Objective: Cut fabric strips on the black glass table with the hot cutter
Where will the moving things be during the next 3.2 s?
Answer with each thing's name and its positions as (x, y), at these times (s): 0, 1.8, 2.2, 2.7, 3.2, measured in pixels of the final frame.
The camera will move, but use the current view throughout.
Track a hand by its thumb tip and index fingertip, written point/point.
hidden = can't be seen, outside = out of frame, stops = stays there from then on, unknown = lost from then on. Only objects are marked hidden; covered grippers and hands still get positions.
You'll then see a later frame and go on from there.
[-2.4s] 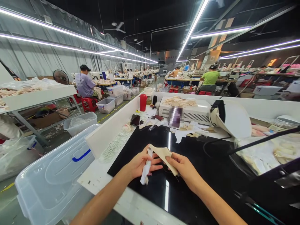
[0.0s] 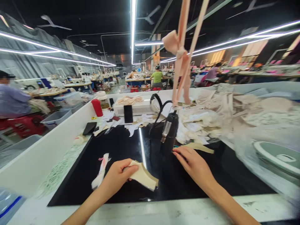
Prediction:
cream fabric stack: (142, 176) hidden (186, 167) (183, 168) (180, 168)
tan T-shaped template: hidden (136, 163) (130, 154) (131, 153) (123, 153)
left hand: (138, 168)/(133, 177) (133, 159)/(132, 165) (128, 152)/(122, 159) (129, 152)/(129, 149) (107, 147)/(109, 149)

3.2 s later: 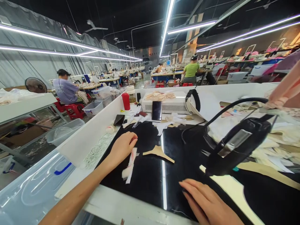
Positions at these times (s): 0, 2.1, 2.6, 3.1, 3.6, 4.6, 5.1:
white fabric bundle: (130, 166) (150, 181) (162, 205) (169, 203) (177, 204) (132, 169) (103, 177)
pale green rubber band: hidden hidden hidden hidden hidden (146, 156) (107, 143)
left hand: (136, 140)/(137, 141) (165, 187)/(165, 182) outside outside/(164, 212) (181, 222)/(168, 198) (125, 181)/(138, 165) (104, 186)/(107, 164)
right hand: (185, 191)/(176, 179) (162, 200)/(156, 189) (177, 214)/(165, 215) (176, 207)/(172, 207) (182, 190)/(178, 193) (146, 148)/(149, 155) (106, 144)/(110, 146)

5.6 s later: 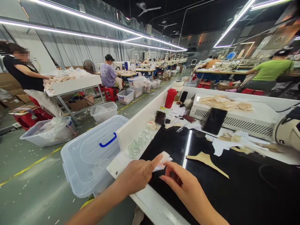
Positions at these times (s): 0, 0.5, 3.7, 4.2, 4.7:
white fabric bundle: (162, 161) (177, 171) (199, 204) (194, 207) (179, 196)
pink fabric scrap: hidden hidden (203, 223) (198, 211) (195, 200)
left hand: (147, 170)/(160, 158) (159, 172)/(173, 168) (205, 193)/(201, 211) (209, 196)/(196, 201) (182, 177)/(179, 188)
right hand: (161, 175)/(159, 167) (170, 179)/(169, 179) (210, 210)/(208, 209) unknown

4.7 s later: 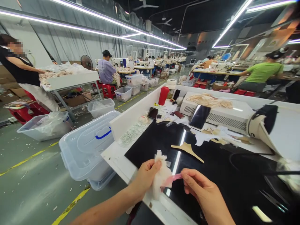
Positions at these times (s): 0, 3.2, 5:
white fabric bundle: (160, 175) (206, 212) outside
left hand: (163, 160)/(162, 170) (205, 188)/(191, 195) outside/(210, 218)

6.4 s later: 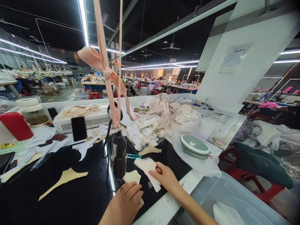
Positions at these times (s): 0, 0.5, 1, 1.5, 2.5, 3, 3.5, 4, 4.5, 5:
left hand: (142, 203)/(144, 194) (142, 204)/(146, 195) (142, 205)/(146, 201) (128, 211)/(134, 206) (120, 190)/(127, 206) outside outside outside outside outside
right hand: (147, 171)/(152, 173) (153, 170)/(154, 157) (151, 181)/(146, 180) (141, 194)/(140, 203) (148, 219)/outside outside (103, 223)/(102, 219) outside outside outside

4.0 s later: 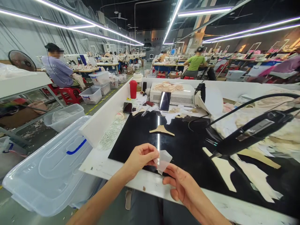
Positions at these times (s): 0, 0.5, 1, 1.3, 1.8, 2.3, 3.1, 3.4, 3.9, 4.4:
translucent mesh piece: (163, 160) (145, 159) (154, 178) (161, 181) (179, 165) (203, 163) (175, 155) (176, 153) (180, 151) (180, 151)
left hand: (163, 153)/(157, 156) (146, 151)/(142, 155) (156, 168)/(153, 172) (163, 171)/(160, 174) (176, 158)/(167, 162) (195, 161)/(183, 164) (165, 155)/(169, 156) (164, 153)/(167, 154) (173, 155)/(175, 154) (184, 161)/(183, 160)
right hand: (171, 164)/(159, 163) (168, 181)/(161, 180) (189, 178)/(182, 168) (164, 170)/(160, 174) (183, 168)/(183, 176) (202, 160)/(185, 158) (185, 161)/(181, 164) (188, 166)/(184, 167) (255, 165)/(244, 166) (249, 164)/(243, 168)

